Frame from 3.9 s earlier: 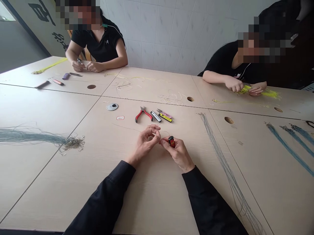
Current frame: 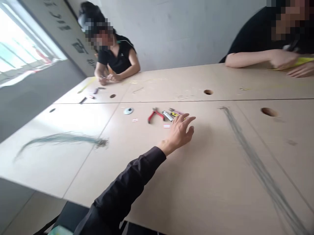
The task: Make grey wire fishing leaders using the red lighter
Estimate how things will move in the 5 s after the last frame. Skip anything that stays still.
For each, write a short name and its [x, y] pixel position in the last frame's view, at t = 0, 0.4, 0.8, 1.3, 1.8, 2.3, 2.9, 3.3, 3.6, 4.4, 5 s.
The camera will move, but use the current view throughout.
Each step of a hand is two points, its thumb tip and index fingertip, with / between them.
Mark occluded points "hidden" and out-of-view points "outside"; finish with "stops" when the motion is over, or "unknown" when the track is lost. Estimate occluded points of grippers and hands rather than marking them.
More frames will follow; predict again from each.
red lighter: hidden hidden [172, 140] [186, 140] [189, 137] stops
grey wire fishing leader: hidden hidden hidden [104, 142] [134, 135] [135, 138] [137, 137] [137, 137] [138, 137] [138, 137] [138, 139]
left hand: [190, 127]/[193, 119] [106, 144]/[110, 140] [102, 152]/[104, 153] [150, 129]/[151, 131] [179, 131]/[179, 134] stops

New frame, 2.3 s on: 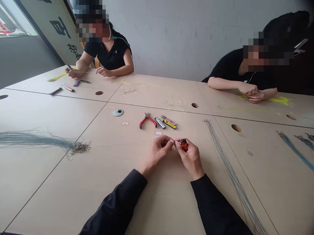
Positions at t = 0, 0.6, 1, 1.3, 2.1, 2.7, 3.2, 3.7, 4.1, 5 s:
right hand: [175, 142]/[175, 144] [175, 142]/[174, 144] [175, 143]/[173, 144] [175, 143]/[173, 144] [174, 143]/[173, 145] [187, 138]/[181, 150] [181, 139]/[183, 153] stops

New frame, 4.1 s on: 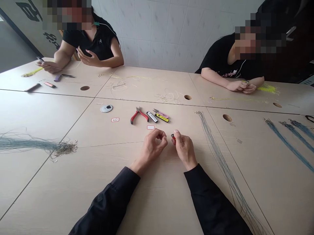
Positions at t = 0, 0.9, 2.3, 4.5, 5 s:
right hand: [175, 130]/[177, 146] [174, 130]/[177, 147] [166, 137]/[164, 140] unknown

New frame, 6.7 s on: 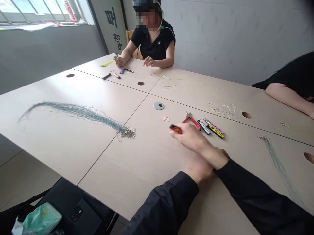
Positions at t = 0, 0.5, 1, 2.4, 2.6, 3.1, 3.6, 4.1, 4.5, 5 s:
red lighter: [177, 130] [141, 139] [138, 138] [227, 136] [251, 154] [244, 160] stops
grey wire fishing leader: hidden hidden hidden [161, 138] [174, 143] [180, 144] [178, 143] [178, 145] [178, 144] [180, 142]
left hand: [227, 161]/[229, 162] [229, 162]/[230, 163] [228, 161]/[230, 163] [227, 165]/[227, 164] [230, 168]/[231, 168] [230, 160]/[235, 158] [228, 158]/[229, 159] [232, 153]/[226, 154] [231, 154]/[227, 156] [234, 154]/[229, 156]
right hand: [172, 131]/[176, 135] [140, 140]/[135, 139] [135, 140]/[134, 139] [215, 134]/[222, 143] [239, 149]/[247, 162] [234, 157]/[240, 167] [233, 155]/[238, 165] [234, 153]/[226, 154] [234, 153]/[229, 157] [233, 153]/[230, 159]

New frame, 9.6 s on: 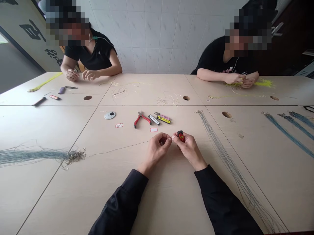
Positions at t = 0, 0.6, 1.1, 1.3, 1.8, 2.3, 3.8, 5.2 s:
red lighter: [181, 136] [182, 136] [176, 140] [175, 141] [174, 141] [176, 140] [182, 137] [179, 138]
right hand: [173, 136]/[175, 142] [174, 135]/[172, 139] [176, 133]/[180, 146] [175, 134]/[179, 147] [175, 134]/[179, 147] [177, 132]/[181, 146] [173, 136]/[173, 138] [171, 138]/[174, 143]

